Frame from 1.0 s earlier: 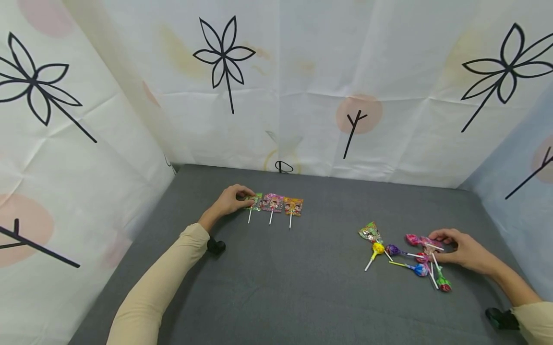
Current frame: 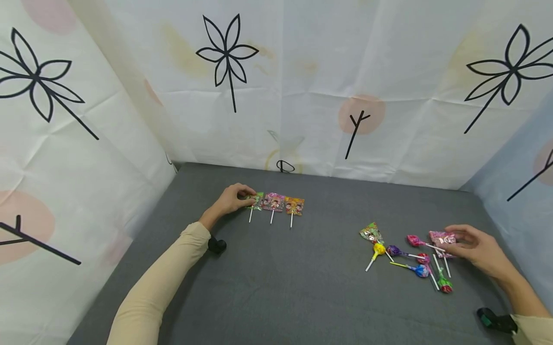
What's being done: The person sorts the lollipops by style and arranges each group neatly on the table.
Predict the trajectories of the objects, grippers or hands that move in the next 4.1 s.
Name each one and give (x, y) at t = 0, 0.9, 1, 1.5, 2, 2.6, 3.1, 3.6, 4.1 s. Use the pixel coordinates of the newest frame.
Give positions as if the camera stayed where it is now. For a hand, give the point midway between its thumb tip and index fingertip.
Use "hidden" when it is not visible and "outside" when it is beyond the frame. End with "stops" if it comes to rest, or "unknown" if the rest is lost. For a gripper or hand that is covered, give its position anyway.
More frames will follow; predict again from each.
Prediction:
flat lollipop in pink cartoon wrapper: (442, 240) (443, 216) (441, 215) (415, 215) (385, 218) (355, 218) (337, 218) (322, 214) (315, 211)
right hand: (443, 240) (446, 216) (445, 215) (419, 216) (389, 218) (359, 217) (338, 217) (322, 212) (315, 209)

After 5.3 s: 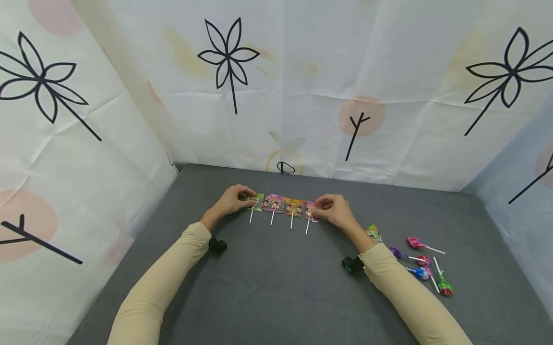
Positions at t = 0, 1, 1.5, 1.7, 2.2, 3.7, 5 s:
flat lollipop in green cartoon wrapper: (373, 233) (373, 233) (373, 233) (373, 233) (371, 233) (375, 229) (354, 215)
right hand: (313, 208) (351, 208) (366, 218) (368, 222) (368, 230) (374, 225) (357, 212)

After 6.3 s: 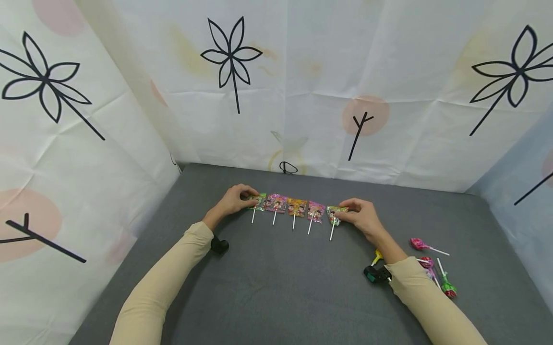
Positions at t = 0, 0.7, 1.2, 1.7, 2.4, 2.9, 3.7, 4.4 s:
right hand: (337, 212) (337, 212) (336, 212) (336, 211) (350, 209) (365, 218) (393, 234) (395, 246)

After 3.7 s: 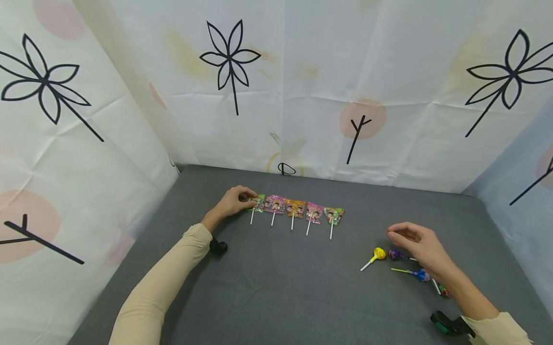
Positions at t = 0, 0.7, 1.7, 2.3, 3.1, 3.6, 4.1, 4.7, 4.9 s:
round yellow lollipop: (378, 254) (378, 254) (379, 253) (379, 252) (374, 240) (351, 232) (316, 232) (282, 235) (268, 239)
right hand: (390, 234) (392, 246) (376, 254) (376, 254) (372, 241) (350, 233) (315, 233) (278, 235) (265, 239)

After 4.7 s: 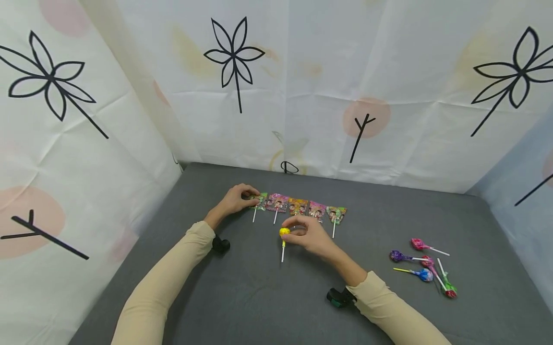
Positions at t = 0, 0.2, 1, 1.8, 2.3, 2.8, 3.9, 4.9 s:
round yellow lollipop: (284, 233) (271, 237) (246, 236) stops
left hand: (257, 200) (257, 199) (257, 199) (257, 199) (256, 197) (246, 204) (244, 234) (247, 239)
right hand: (281, 234) (268, 238) (243, 237) (243, 239) (246, 236) (283, 231) (397, 247) (444, 259)

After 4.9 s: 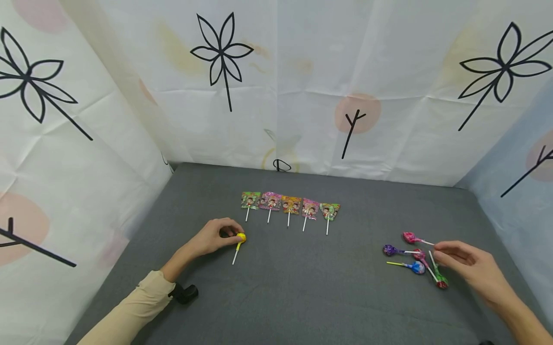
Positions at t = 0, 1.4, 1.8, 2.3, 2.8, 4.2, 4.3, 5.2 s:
round green and red lollipop: (442, 281) (438, 278) (439, 276) (445, 270) (435, 263) (384, 252) (381, 252) (351, 250)
right hand: (435, 252) (437, 278) (439, 276) (444, 270) (436, 263) (384, 255) (380, 255) (350, 249)

